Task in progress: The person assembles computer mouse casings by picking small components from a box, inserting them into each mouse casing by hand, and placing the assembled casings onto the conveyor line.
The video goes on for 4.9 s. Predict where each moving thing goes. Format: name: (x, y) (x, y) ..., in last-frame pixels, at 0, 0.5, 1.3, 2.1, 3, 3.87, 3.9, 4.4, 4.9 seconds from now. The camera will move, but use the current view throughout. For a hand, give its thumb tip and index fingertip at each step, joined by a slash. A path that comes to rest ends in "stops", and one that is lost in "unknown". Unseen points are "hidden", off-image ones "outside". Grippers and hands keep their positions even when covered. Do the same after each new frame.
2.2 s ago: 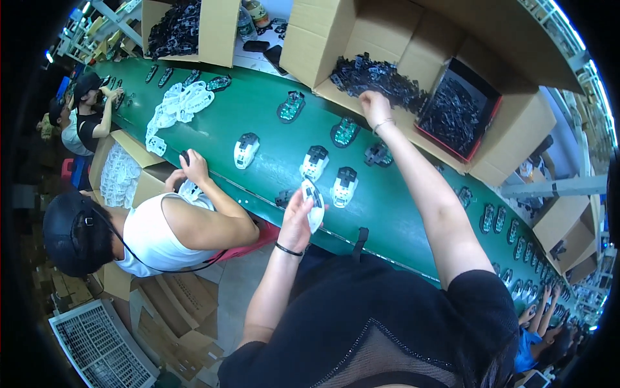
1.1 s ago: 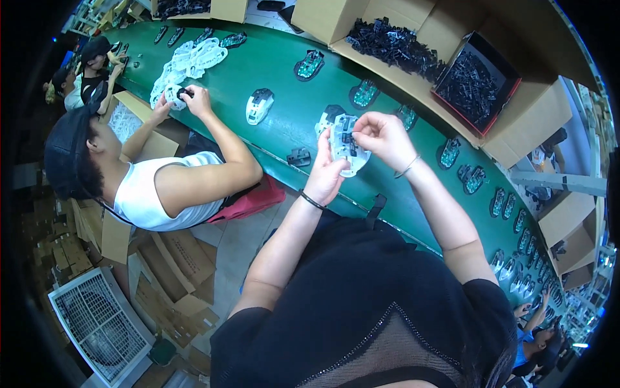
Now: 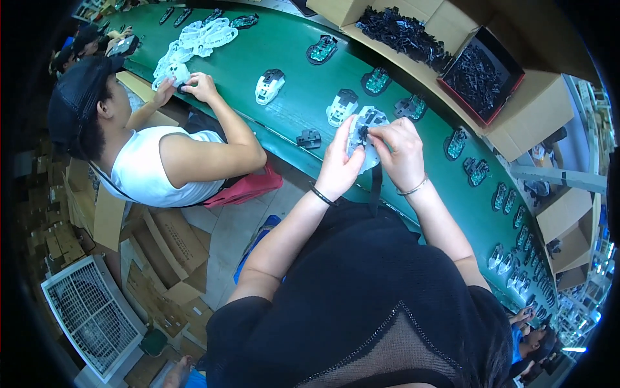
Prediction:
white mouse casing: (366, 138) (365, 135) (357, 119) (438, 192) (484, 231) stops
white mouse casing: (371, 133) (371, 133) (371, 133) (371, 133) (371, 133) (371, 133) (371, 133) (371, 133) (358, 139)
black mouse button cover: (309, 140) (309, 140) (309, 140) (309, 140) (308, 124) (226, 53) (226, 53) hidden hidden
black mouse button cover: (407, 107) (407, 107) (407, 107) (407, 107) (400, 112) (286, 62) (284, 61) (252, 65) (252, 65)
left hand: (359, 148)/(351, 116) (361, 146)/(359, 117) (350, 132)/(353, 106) (391, 178)/(391, 169) (316, 136)/(299, 121) (248, 57)/(235, 63) (254, 57)/(240, 61) (311, 114)/(313, 110) (355, 122)/(363, 128)
right hand: (372, 140)/(372, 132) (377, 135)/(379, 130) (369, 131)/(384, 111) (440, 202)/(443, 192) (410, 118)/(397, 103) (282, 69)/(291, 61) (278, 67)/(288, 59) (383, 102)/(388, 100) (372, 138)/(369, 128)

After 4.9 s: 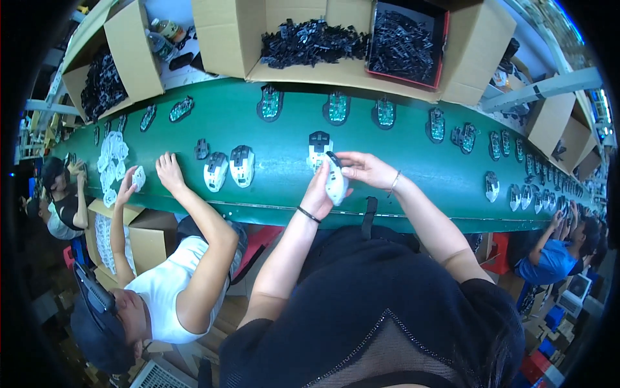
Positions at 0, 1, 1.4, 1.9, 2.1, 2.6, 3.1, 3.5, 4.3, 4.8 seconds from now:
white mouse casing: (335, 178) (321, 173) (332, 171) (332, 176) (332, 178) (327, 178) (324, 177) (305, 172) (274, 146) (306, 162)
black side button strip: hidden (355, 121) (340, 166) (342, 169) (344, 177) (337, 177) (333, 172) (314, 168) hidden hidden
small black plastic insert: hidden hidden hidden hidden hidden hidden hidden hidden (304, 91) (308, 161)
left hand: (324, 162)/(335, 159) (304, 161)/(311, 149) (328, 163)/(317, 144) (342, 182)/(319, 146) (345, 192)/(322, 148) (340, 190)/(319, 147) (331, 192)/(313, 144) (313, 184)/(294, 143) (279, 147)/(269, 132) (309, 176)/(292, 139)
right hand: (347, 169)/(340, 157) (368, 118)/(370, 118) (348, 178)/(356, 178) (348, 176)/(344, 162) (352, 174)/(347, 163) (342, 176)/(336, 161) (332, 184)/(326, 150) (312, 179)/(305, 151) (313, 92)/(309, 87) (328, 170)/(311, 162)

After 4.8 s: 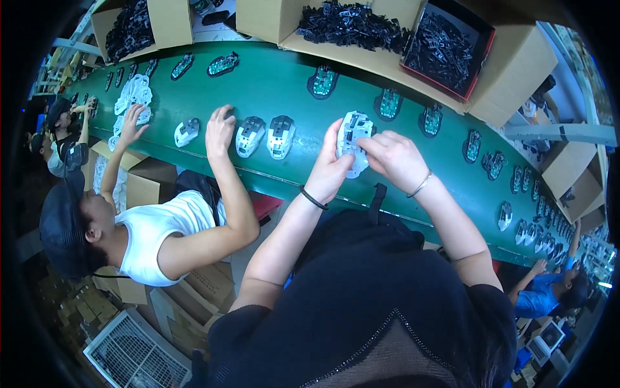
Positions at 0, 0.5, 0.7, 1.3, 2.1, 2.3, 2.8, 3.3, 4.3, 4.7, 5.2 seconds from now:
white mouse casing: (355, 144) (359, 156) (358, 158) (349, 161) (341, 158) (340, 158) (332, 161) (322, 156) (450, 184) (482, 202) (484, 211)
white mouse casing: (362, 136) (362, 136) (362, 136) (362, 136) (362, 136) (362, 136) (362, 136) (362, 136) (362, 136) (364, 140) (325, 143)
small black plastic insert: (356, 144) (356, 144) (357, 147) (355, 152) (350, 150) (349, 152) (341, 151) (331, 145) hidden hidden hidden
left hand: (353, 159)/(344, 118) (359, 168)/(349, 126) (363, 172)/(349, 127) (357, 165)/(346, 127) (346, 163)/(343, 130) (345, 164)/(344, 130) (341, 165)/(341, 130) (331, 159)/(325, 125) (360, 163)/(359, 151) (368, 150)/(347, 128) (320, 150)/(319, 131)
right hand: (374, 157)/(361, 145) (369, 150)/(371, 146) (365, 147)/(368, 142) (361, 152)/(365, 148) (358, 149)/(359, 142) (359, 148)/(360, 142) (353, 151)/(353, 145) (350, 155)/(359, 131) (449, 186)/(457, 174) (467, 193)/(479, 186) (419, 33)/(413, 28)

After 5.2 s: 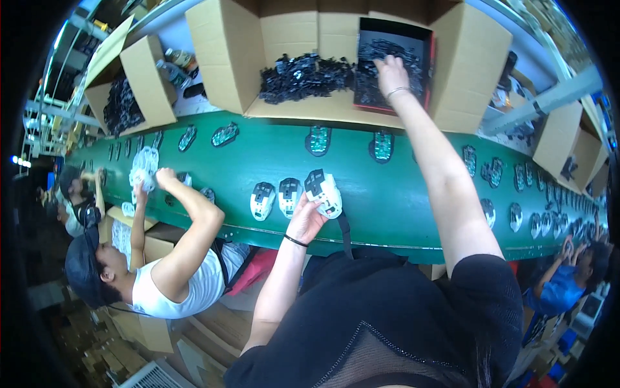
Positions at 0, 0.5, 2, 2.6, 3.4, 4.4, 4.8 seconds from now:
white mouse casing: (324, 193) (324, 178) (316, 189) (260, 206) (298, 191) (281, 217) (300, 203)
black side button strip: hidden hidden (328, 185) (260, 205) hidden hidden hidden
small black plastic insert: hidden hidden hidden (271, 100) (312, 179) (296, 208) (310, 201)
left hand: (321, 200)/(318, 183) (330, 179)/(322, 159) (337, 206)/(315, 175) (271, 211)/(258, 196) (308, 194)/(298, 176) (300, 219)/(283, 190) (309, 215)/(294, 186)
right hand: (384, 70)/(379, 67) (399, 73)/(401, 68) (322, 197)/(320, 174) (283, 104)/(275, 102) (314, 172)/(313, 167) (310, 204)/(303, 186) (319, 207)/(319, 186)

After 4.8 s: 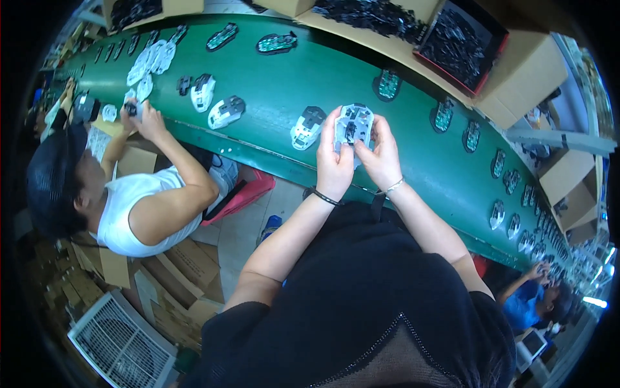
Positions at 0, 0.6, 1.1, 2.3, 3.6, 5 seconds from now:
white mouse casing: (354, 131) (488, 206) (493, 209) stops
white mouse casing: hidden (353, 131) (366, 135) (363, 120) (368, 128) (276, 93)
black side button strip: hidden hidden hidden (362, 115) (370, 133) hidden
left hand: (347, 146)/(340, 110) (346, 136)/(331, 122) (363, 140)/(355, 122) (377, 138)/(363, 106) (372, 151)/(365, 113) (303, 117)/(284, 90)
right hand: (357, 141)/(363, 119) (479, 207)/(489, 200) (451, 56)/(447, 51) (383, 137)/(376, 127) (369, 138)/(371, 105) (333, 71)/(325, 60)

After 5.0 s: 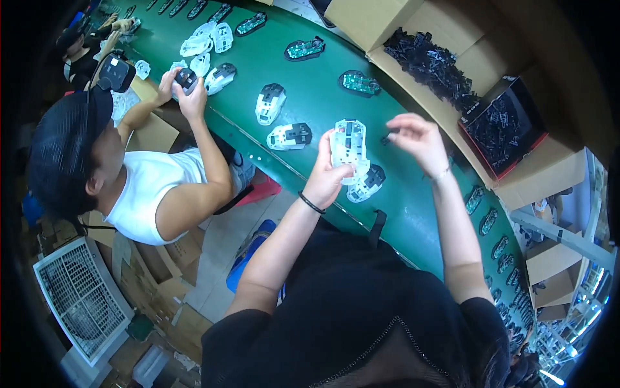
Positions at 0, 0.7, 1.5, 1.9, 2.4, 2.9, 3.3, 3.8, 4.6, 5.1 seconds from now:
white mouse casing: (349, 150) (353, 217) (344, 222) (388, 213) (477, 273) (481, 293) stops
white mouse casing: (366, 183) (366, 183) (366, 183) (366, 183) (366, 183) (374, 189) (375, 182) (383, 175) (411, 213) (409, 216)
small black plastic insert: (389, 136) (356, 181) (354, 182) (375, 181) hidden hidden hidden hidden hidden hidden
left hand: (354, 167)/(343, 131) (361, 194)/(352, 156) (348, 195)/(348, 160) (367, 193)/(371, 162) (364, 178)/(361, 169) (371, 191)/(362, 166) (370, 173)/(374, 155) (382, 148)/(388, 143) (410, 218)/(396, 177) (412, 217)/(395, 178)
right hand: (395, 133)/(392, 119) (361, 182)/(369, 179) (364, 195)/(378, 170) (378, 192)/(388, 172) (467, 265)/(479, 263) (484, 179)/(485, 177) (498, 106)/(498, 103) (509, 103)/(510, 100) (425, 202)/(425, 197) (412, 208)/(417, 206)

